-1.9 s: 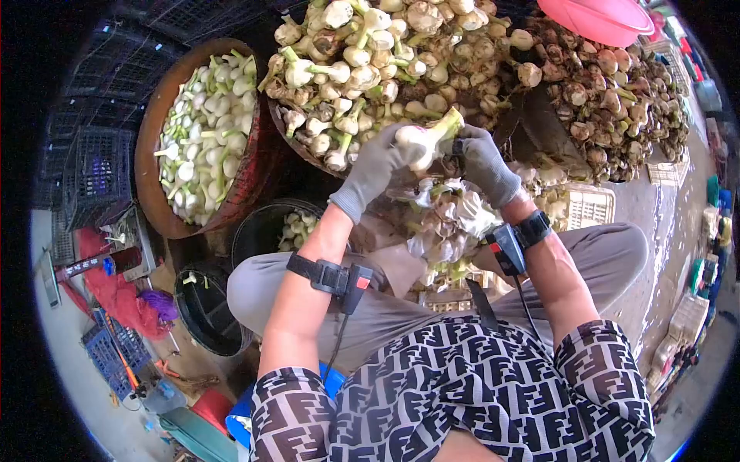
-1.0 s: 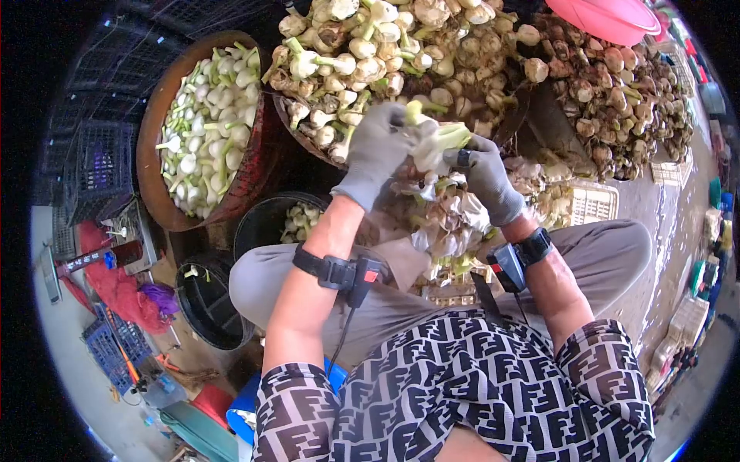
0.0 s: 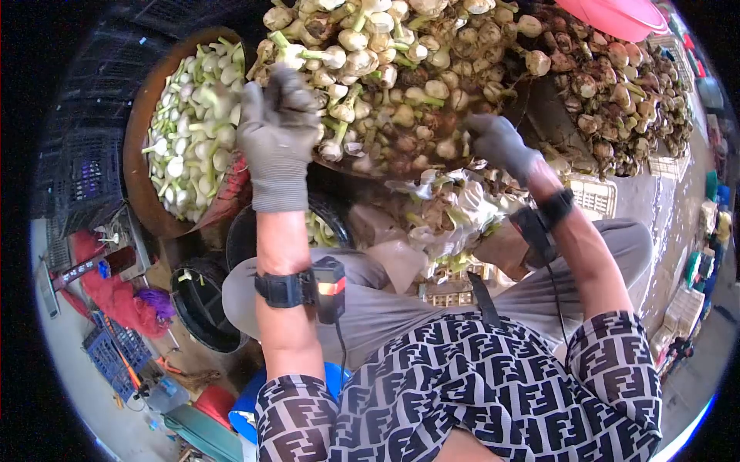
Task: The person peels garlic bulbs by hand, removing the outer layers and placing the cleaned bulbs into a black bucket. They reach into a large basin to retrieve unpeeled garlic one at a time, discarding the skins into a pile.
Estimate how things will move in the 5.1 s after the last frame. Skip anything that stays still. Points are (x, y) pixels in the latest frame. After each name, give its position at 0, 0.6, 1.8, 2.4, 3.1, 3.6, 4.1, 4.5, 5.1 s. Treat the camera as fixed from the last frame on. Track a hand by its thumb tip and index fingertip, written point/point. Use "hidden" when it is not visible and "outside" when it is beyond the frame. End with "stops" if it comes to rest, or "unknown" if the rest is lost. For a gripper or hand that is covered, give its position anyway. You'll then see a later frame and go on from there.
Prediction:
garlic bulb with pale green stem: hidden (442, 143) (424, 141) (421, 140) (421, 127) (394, 121) hidden hidden hidden
garlic bulb with pale green stem: hidden hidden hidden hidden hidden hidden hidden (469, 113) (440, 153)
small dark peeling knife: hidden hidden (455, 140) (464, 145) (476, 151) hidden hidden hidden (459, 145)
left hand: (244, 85)/(277, 70) (392, 103)/(378, 91) (442, 169)/(429, 129) (396, 112)/(433, 149) (395, 108)/(390, 100) (357, 113)/(362, 98) (285, 62)/(323, 49) (425, 113)/(410, 99) (432, 174)/(427, 110)
right hand: (471, 138)/(464, 128) (463, 135)/(456, 131) (439, 135)/(436, 138) (444, 148)/(437, 134) (460, 146)/(449, 133) (530, 187)/(527, 183) (531, 66)/(523, 48) (476, 97)/(472, 90) (449, 142)/(451, 143)

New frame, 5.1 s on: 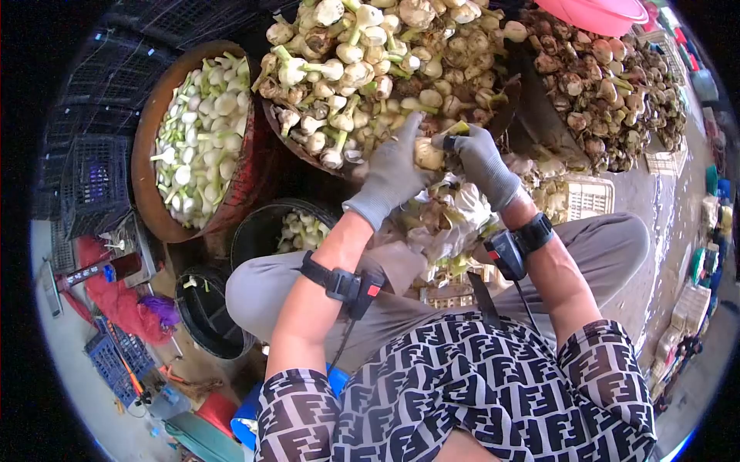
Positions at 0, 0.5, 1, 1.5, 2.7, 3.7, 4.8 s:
garlic bulb with pale green stem: (430, 151) (419, 143) (400, 144) (416, 152) hidden hidden hidden
garlic bulb with bright green stem: hidden hidden hidden hidden hidden (401, 133) (394, 120)
small dark peeling knife: (447, 143) (448, 158) (455, 163) (488, 152) hidden (432, 133) (445, 140)
left hand: (424, 172)/(416, 113) (399, 124)/(415, 126) (386, 116)/(411, 129) (401, 136)/(396, 136) (306, 84)/(325, 81) (411, 152)/(395, 119) (383, 113)/(391, 108)
right hand: (437, 140)/(440, 142) (441, 151)/(436, 141) (442, 166)/(436, 158) (465, 168)/(474, 155) (425, 130)/(428, 130) (419, 127)/(414, 133) (426, 149)/(419, 142)

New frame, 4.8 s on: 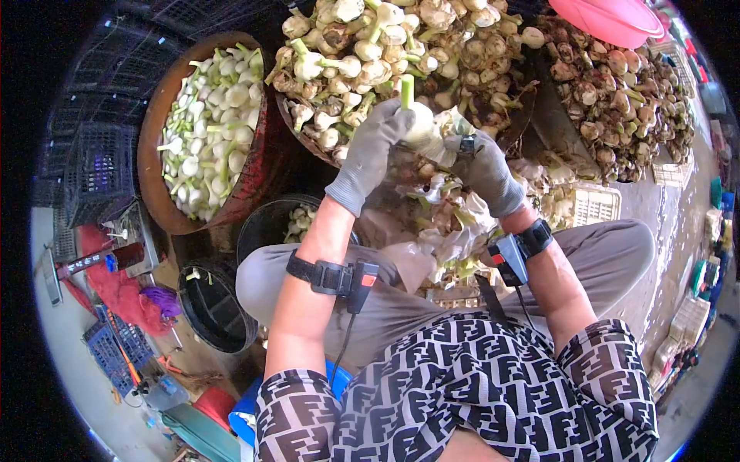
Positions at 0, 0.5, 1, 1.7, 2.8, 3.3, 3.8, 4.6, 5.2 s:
garlic bulb with bright green stem: (415, 121) (396, 130) (432, 147) (429, 141) (429, 151) (433, 159) (439, 150) (439, 169) (429, 133)
small dark peeling knife: (465, 144) (501, 141) (448, 148) hidden hidden (457, 163) (458, 166) (459, 172) hidden
left hand: (405, 114)/(412, 109) (384, 106)/(411, 109) (441, 164)/(427, 132) (407, 118)/(425, 126) (410, 126)/(419, 120) (433, 147)/(422, 141) (431, 135)/(432, 128) (441, 161)/(435, 153) (400, 115)/(415, 119)
right hand: (446, 152)/(439, 145) (466, 156)/(466, 137) (435, 142)/(438, 139) (455, 146)/(448, 131) (489, 167)/(483, 161) (455, 161)/(457, 147) (475, 182)/(479, 178) (456, 170)/(464, 166) (457, 195)/(458, 192)

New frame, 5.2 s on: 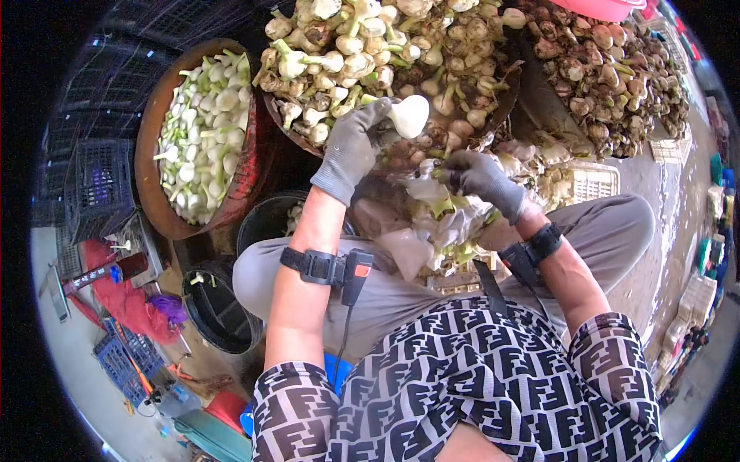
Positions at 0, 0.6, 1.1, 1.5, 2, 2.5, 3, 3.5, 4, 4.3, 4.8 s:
garlic bulb with long pale stem: hidden hidden hidden (395, 120) (403, 118) (383, 115) (376, 120) (197, 95) hidden hidden hidden
large garlic bulb with green stem: (291, 64) (291, 64) (291, 64) (291, 64) (291, 64) (291, 64) (291, 64) (291, 64) (295, 62) (361, 126) (357, 152)
small dark peeling knife: hidden hidden hidden (418, 106) (442, 124) (439, 126) hidden hidden hidden hidden (378, 141)
left hand: (378, 100)/(394, 103) (255, 84)/(282, 73) (282, 70)/(297, 71) (395, 140)/(385, 95) (409, 121)/(401, 106) (363, 95)/(383, 98) (341, 93)/(362, 94) (180, 87)/(181, 90) (294, 56)/(290, 43) (364, 124)/(356, 105) (372, 169)/(345, 132)
right hand: (445, 176)/(447, 174) (414, 120)/(415, 119) (411, 124)/(415, 124) (405, 103)/(406, 111) (434, 129)/(423, 125) (420, 128)/(415, 125) (463, 139)/(463, 127) (482, 167)/(478, 153) (408, 122)/(400, 100) (370, 140)/(369, 122) (369, 149)/(366, 141)

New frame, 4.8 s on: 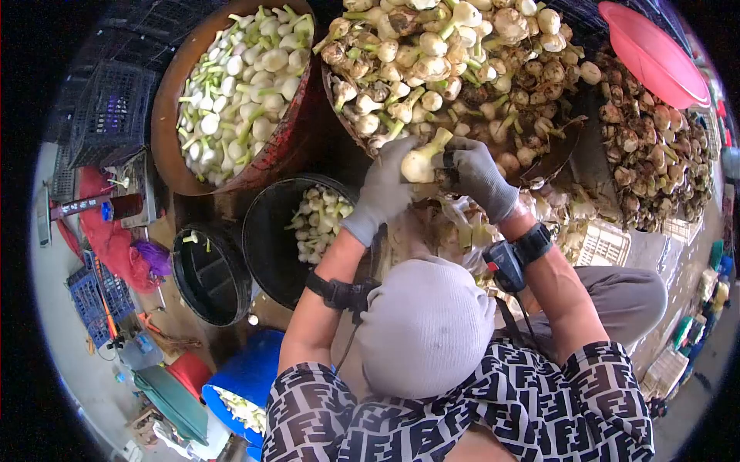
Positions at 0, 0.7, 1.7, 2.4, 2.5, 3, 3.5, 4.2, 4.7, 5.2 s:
large garlic bulb with green stem: (420, 164) (406, 155) (415, 165) (255, 98) (233, 91) hidden hidden hidden hidden hidden
small garlic bulb with green stem: hidden hidden hidden hidden hidden hidden (436, 158) (426, 162) (429, 170) (420, 166)
small dark peeling knife: (446, 161) (444, 163) hidden hidden hidden hidden (459, 153) (453, 164) (448, 164) (455, 163)
left hand: (431, 186)/(414, 138) (379, 137)/(410, 135) (412, 151)/(401, 148) (248, 125)/(269, 108) (250, 115)/(273, 98) (358, 131)/(362, 123) (431, 174)/(431, 138) (413, 151)/(413, 142) (412, 147)/(423, 153) (407, 143)/(417, 144)
right hand: (435, 166)/(433, 155) (432, 159)/(429, 145) (443, 175)/(442, 165) (515, 211)/(507, 200) (494, 170)/(483, 161) (459, 131)/(453, 124) (448, 149)/(444, 152) (439, 163)/(436, 157) (434, 159)/(435, 161) (445, 169)/(439, 158)

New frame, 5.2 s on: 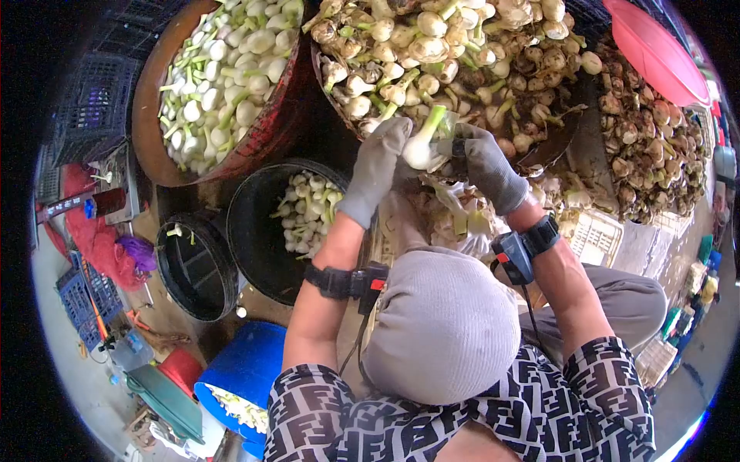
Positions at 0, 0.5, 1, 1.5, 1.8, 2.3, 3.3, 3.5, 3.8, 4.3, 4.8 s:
small garlic bulb with green stem: (419, 150) (325, 171) hidden hidden hidden hidden hidden hidden hidden hidden hidden
yellowish garlic bulb: hidden hidden hidden (428, 137) (427, 148) (424, 146) (421, 155) (414, 151) (432, 133) (433, 149) hidden
small dark peeling knife: (456, 148) (463, 143) (471, 138) (480, 133) (456, 141) (461, 143) (450, 162) (468, 163) (475, 158) hidden hidden
left hand: (406, 125)/(415, 126) (309, 153)/(338, 154) (334, 178)/(327, 167) (451, 166)/(427, 116) (447, 172)/(421, 121) (445, 171)/(420, 127) (403, 121)/(419, 131) (410, 123)/(436, 132) (403, 110)/(405, 119) (405, 135)/(411, 130) (284, 107)/(311, 89)
right hand: (445, 154)/(438, 142) (486, 212)/(483, 191) (467, 136)/(460, 129) (467, 129)/(454, 121) (446, 140)/(446, 145) (445, 157)/(442, 150) (435, 165)/(430, 148) (449, 172)/(443, 158) (456, 159)/(447, 143) (529, 163)/(535, 157) (467, 143)/(449, 131)

